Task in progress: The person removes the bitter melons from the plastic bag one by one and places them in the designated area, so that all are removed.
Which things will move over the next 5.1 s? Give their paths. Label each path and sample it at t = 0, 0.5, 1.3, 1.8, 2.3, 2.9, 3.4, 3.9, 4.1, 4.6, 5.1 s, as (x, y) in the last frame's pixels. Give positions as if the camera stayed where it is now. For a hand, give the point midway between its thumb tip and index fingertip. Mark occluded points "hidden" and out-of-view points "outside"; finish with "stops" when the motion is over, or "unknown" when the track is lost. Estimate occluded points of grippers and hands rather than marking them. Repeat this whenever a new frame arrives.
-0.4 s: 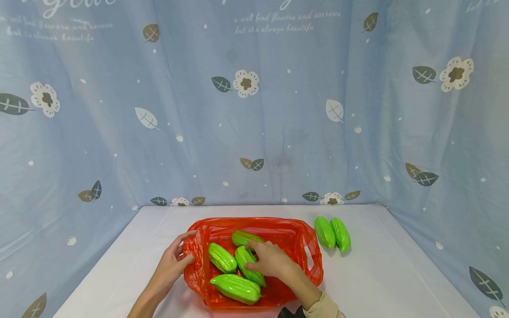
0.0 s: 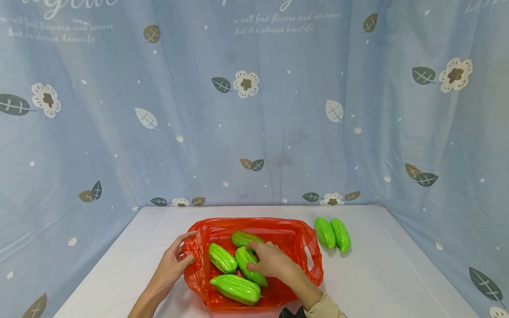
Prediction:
green bitter melon: (251, 266) (253, 265) (267, 258) (280, 251) (296, 245) (321, 236) (335, 232) (345, 229) (348, 229) (355, 230) (358, 232)
right hand: (244, 263) (246, 262) (260, 254) (274, 246) (292, 239) (319, 230) (334, 224) (346, 222) (349, 221) (358, 223) (361, 226)

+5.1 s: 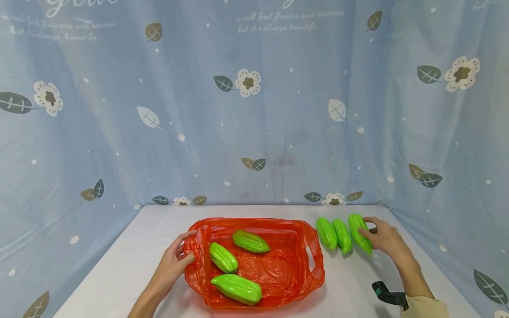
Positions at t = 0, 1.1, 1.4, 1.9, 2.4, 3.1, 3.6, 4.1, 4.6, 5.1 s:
right hand: (364, 227) (362, 233) (362, 233) (364, 229) (359, 224) (338, 227) (320, 232) (297, 238) (272, 253) (257, 265)

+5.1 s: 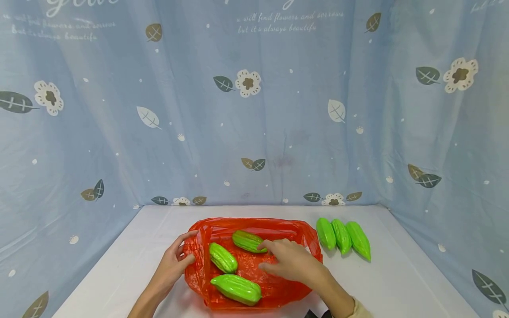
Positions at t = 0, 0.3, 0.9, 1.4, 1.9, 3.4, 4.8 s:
green bitter melon: (237, 289) (237, 289) (237, 289) (237, 289) (236, 289) (236, 289) (271, 265)
right hand: (257, 264) (249, 269) (238, 277) (231, 284) (228, 289) (229, 291) (266, 264)

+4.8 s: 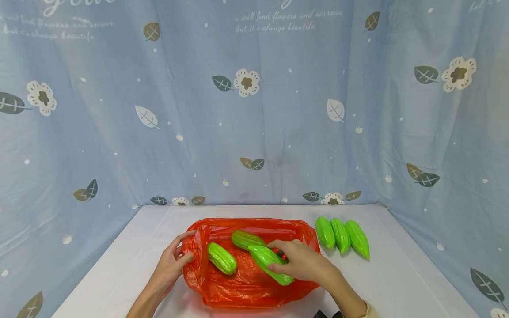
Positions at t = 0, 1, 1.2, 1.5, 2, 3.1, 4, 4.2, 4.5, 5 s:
green bitter melon: (270, 264) (310, 249) (319, 246) (328, 247) (336, 254) (338, 269) stops
right hand: (265, 264) (305, 245) (314, 242) (322, 243) (331, 248) (333, 262) (333, 264) (334, 264) (336, 262) (332, 248)

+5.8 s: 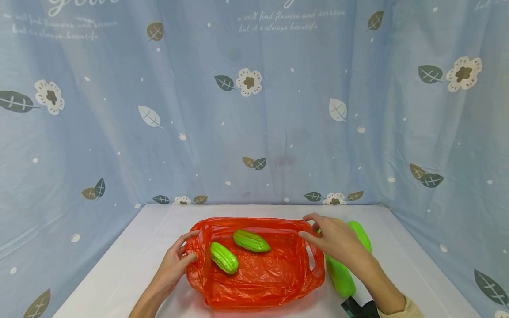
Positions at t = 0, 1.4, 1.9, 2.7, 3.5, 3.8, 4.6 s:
right hand: (301, 232) (254, 242) (248, 244) (243, 245) (245, 244) (246, 244) (248, 249)

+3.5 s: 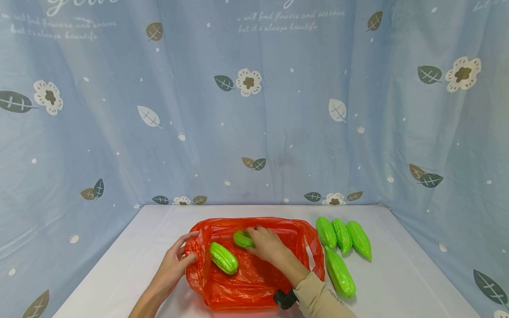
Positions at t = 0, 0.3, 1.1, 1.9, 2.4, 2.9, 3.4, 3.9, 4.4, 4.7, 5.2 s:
green bitter melon: (251, 241) (251, 242) (252, 246) (263, 245) (275, 245) (290, 247) (304, 247) (319, 246) (340, 251) (349, 256) (354, 261)
right hand: (245, 244) (246, 244) (247, 249) (260, 248) (272, 250) (287, 251) (301, 248) (316, 247) (337, 250) (346, 254) (353, 258)

